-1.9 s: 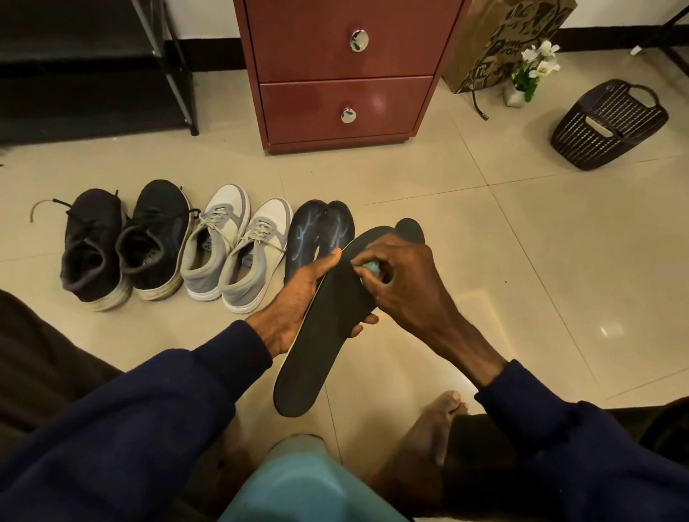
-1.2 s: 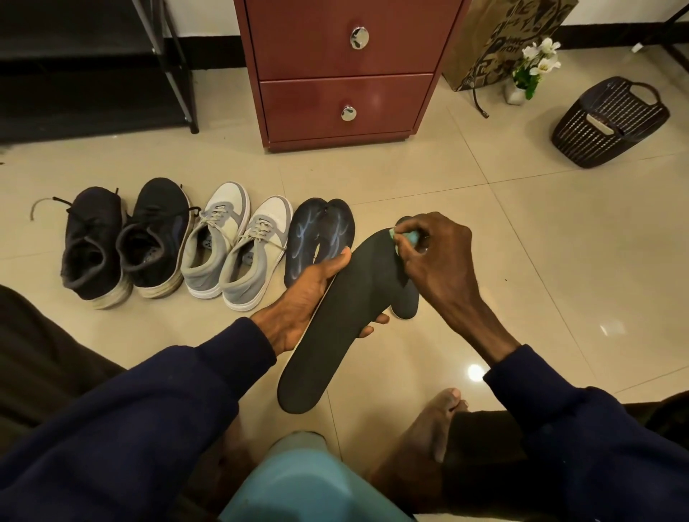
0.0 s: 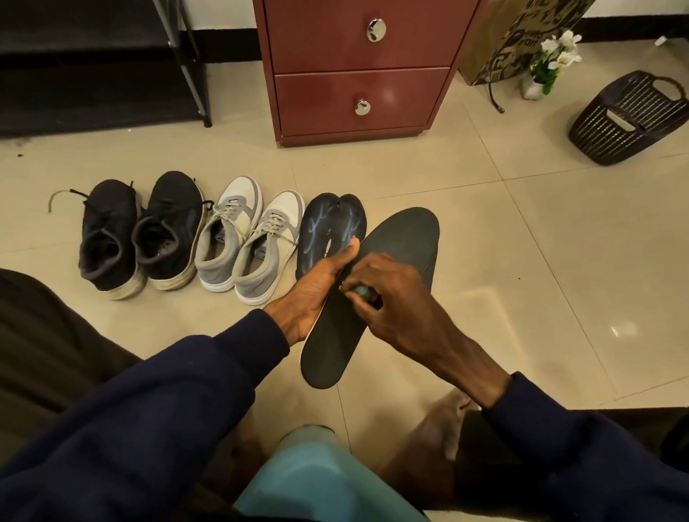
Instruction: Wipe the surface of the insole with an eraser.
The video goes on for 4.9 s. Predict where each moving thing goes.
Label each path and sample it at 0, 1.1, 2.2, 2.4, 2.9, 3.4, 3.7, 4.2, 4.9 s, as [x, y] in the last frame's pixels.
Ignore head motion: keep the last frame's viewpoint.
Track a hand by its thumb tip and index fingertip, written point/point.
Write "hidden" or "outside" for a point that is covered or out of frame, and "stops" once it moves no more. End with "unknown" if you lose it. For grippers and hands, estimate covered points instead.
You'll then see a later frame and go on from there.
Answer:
dark insole with white underside: [358, 296] [370, 256] [365, 279] [365, 282] [364, 288] [357, 285] [360, 294] [354, 308] [355, 312]
small teal eraser: [361, 291] [375, 269] [374, 285] [383, 264] [375, 276] [364, 302] [413, 252] [395, 259] [409, 252]
left hand: [364, 243]/[387, 265] [356, 233]/[377, 240] [354, 241]/[385, 253] [358, 244]/[385, 261] [358, 248]/[384, 265] [345, 239]/[376, 252] [353, 247]/[382, 263] [355, 249]/[387, 266] [360, 249]/[390, 274]
right hand: [358, 289]/[354, 281] [367, 274]/[366, 265] [375, 283]/[369, 276] [370, 278]/[367, 267] [366, 285]/[362, 275] [360, 308]/[354, 301] [408, 255]/[405, 249] [384, 270]/[381, 261] [405, 256]/[401, 251]

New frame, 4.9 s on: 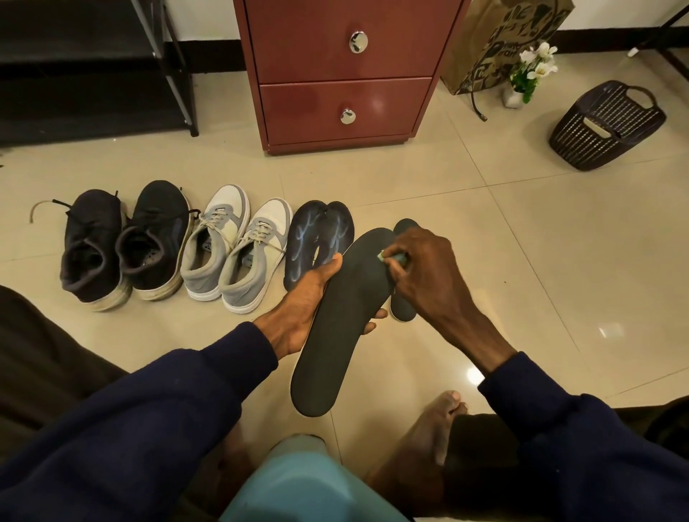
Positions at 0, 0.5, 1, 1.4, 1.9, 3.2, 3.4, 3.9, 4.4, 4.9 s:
small teal eraser: [393, 257] [398, 259] [386, 273] [393, 265] [377, 269] [371, 284] [405, 262] [410, 254] [384, 265] [370, 272]
right hand: [389, 261]/[384, 256] [389, 270]/[385, 262] [378, 281]/[375, 273] [387, 272]/[382, 266] [371, 269]/[370, 261] [365, 288]/[361, 284] [398, 265]/[394, 259] [393, 263]/[393, 255] [375, 268]/[374, 261] [358, 279]/[355, 272]

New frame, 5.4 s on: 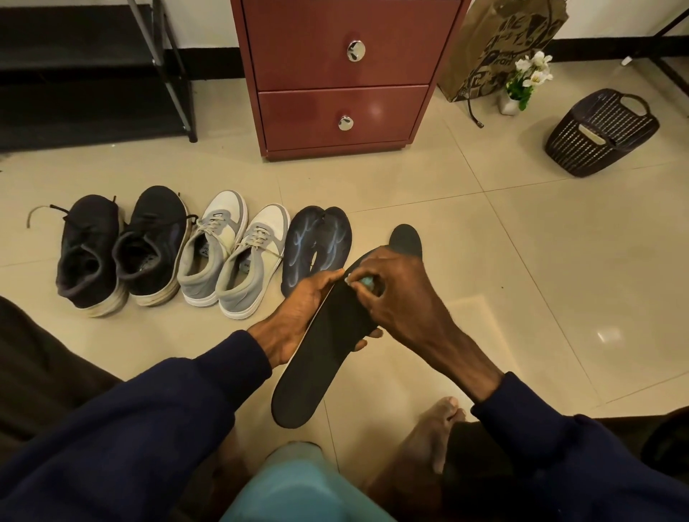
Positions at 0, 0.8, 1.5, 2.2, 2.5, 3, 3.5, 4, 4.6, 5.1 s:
dark insole with white underside: [325, 335] [331, 319] [333, 318] [333, 317] [330, 318] [333, 319] [339, 304] [353, 288] [340, 284] [329, 276]
small teal eraser: [364, 282] [376, 284] [397, 264] [402, 260] [377, 280] [393, 250] [393, 236] [402, 218] [361, 266] [348, 257]
left hand: [349, 271]/[381, 297] [334, 259]/[364, 282] [337, 257]/[368, 281] [337, 256]/[374, 284] [337, 257]/[370, 282] [346, 258]/[378, 286] [347, 242]/[381, 272] [347, 236]/[377, 250] [338, 236]/[364, 244] [329, 232]/[353, 240]
right hand: [354, 288]/[351, 281] [369, 290]/[365, 284] [383, 276]/[380, 269] [396, 263]/[395, 257] [376, 279]/[373, 273] [387, 251]/[385, 245] [390, 235]/[388, 228] [396, 221]/[396, 214] [356, 272]/[351, 263] [343, 256]/[341, 249]

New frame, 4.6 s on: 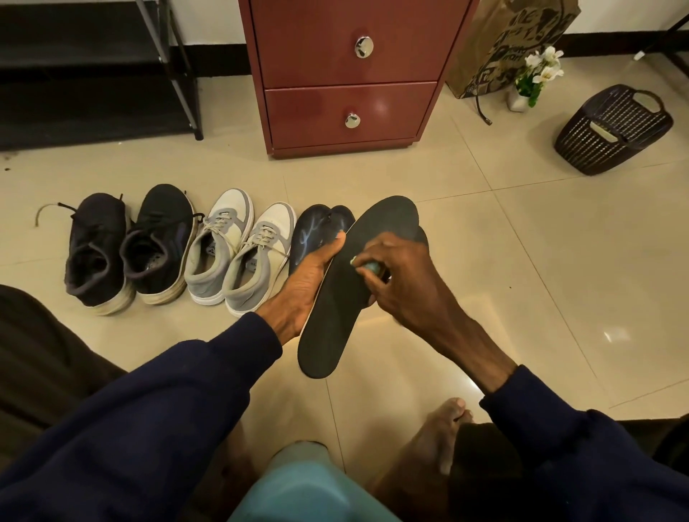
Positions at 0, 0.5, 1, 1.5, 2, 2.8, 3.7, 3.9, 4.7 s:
dark insole with white underside: [348, 285] [337, 277] [328, 252] [317, 233] [339, 229] [343, 224] [348, 239] [350, 250] [333, 276]
small teal eraser: [369, 267] [356, 257] [348, 217] [352, 191] [351, 212] [346, 249] [357, 242] [351, 255] [344, 281]
left hand: [347, 236]/[372, 244] [337, 232]/[361, 240] [319, 215]/[349, 223] [308, 205]/[334, 213] [323, 208]/[347, 220] [322, 204]/[351, 219] [334, 220]/[356, 228] [339, 229]/[359, 236] [324, 227]/[354, 238]
right hand: [364, 273]/[359, 264] [351, 257]/[349, 250] [344, 219]/[336, 214] [351, 197]/[345, 188] [346, 219]/[345, 205] [336, 257]/[335, 246] [344, 263]/[339, 252] [356, 256]/[349, 250] [344, 285]/[336, 279]

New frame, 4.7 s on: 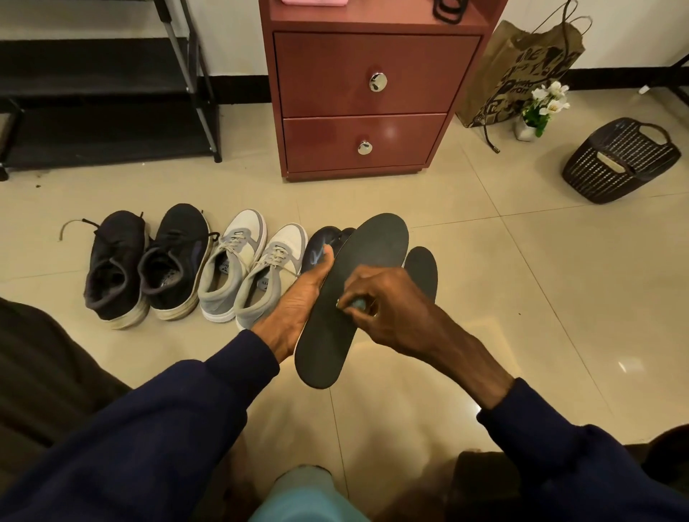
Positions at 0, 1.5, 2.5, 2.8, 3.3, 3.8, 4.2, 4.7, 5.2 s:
dark insole with white underside: [344, 299] [350, 307] [342, 285] [351, 276] [333, 278] [346, 307] [343, 319] [343, 314] [351, 298]
small teal eraser: [355, 305] [420, 251] [384, 269] [381, 261] [361, 285] [420, 228] [399, 240] [393, 248] [422, 234]
left hand: [336, 252]/[366, 263] [347, 261]/[378, 281] [335, 251]/[353, 261] [331, 248]/[345, 252] [324, 248]/[338, 252] [360, 277]/[368, 289] [360, 253]/[393, 290] [358, 260]/[381, 274] [342, 251]/[377, 263]
right hand: [355, 309]/[347, 302] [418, 254]/[412, 248] [376, 275]/[373, 267] [372, 266]/[372, 256] [353, 290]/[347, 283] [410, 231]/[413, 222] [391, 237]/[395, 228] [388, 250]/[384, 242] [411, 240]/[410, 231]

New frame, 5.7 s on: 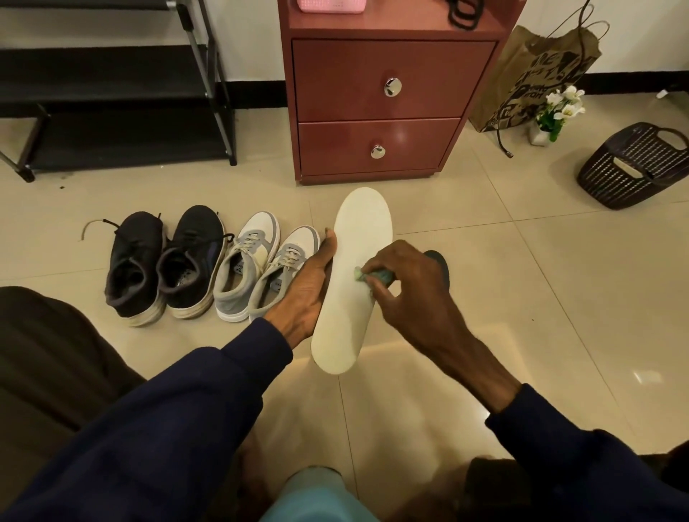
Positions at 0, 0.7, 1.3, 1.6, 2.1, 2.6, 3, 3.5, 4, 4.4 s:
dark insole with white underside: [351, 280] [327, 256] [363, 293] [394, 317] [466, 321] [480, 314] [480, 317] [437, 296] [404, 290] [396, 291]
small teal eraser: [375, 277] [332, 334] [386, 279] [424, 294] [509, 310] [517, 319] [521, 317] [499, 308] [473, 309] [463, 311]
left hand: [334, 233]/[366, 247] [302, 217]/[343, 229] [351, 247]/[381, 265] [396, 278]/[415, 301] [455, 315]/[456, 285] [473, 310]/[464, 286] [473, 312]/[464, 287] [427, 289]/[423, 266] [396, 290]/[393, 263] [389, 291]/[385, 266]
right hand: [367, 280]/[367, 270] [329, 335]/[327, 321] [373, 293]/[373, 284] [419, 295]/[420, 289] [504, 308]/[505, 305] [515, 317]/[513, 310] [519, 314]/[516, 308] [490, 305]/[489, 301] [464, 305]/[468, 304] [453, 308]/[456, 305]

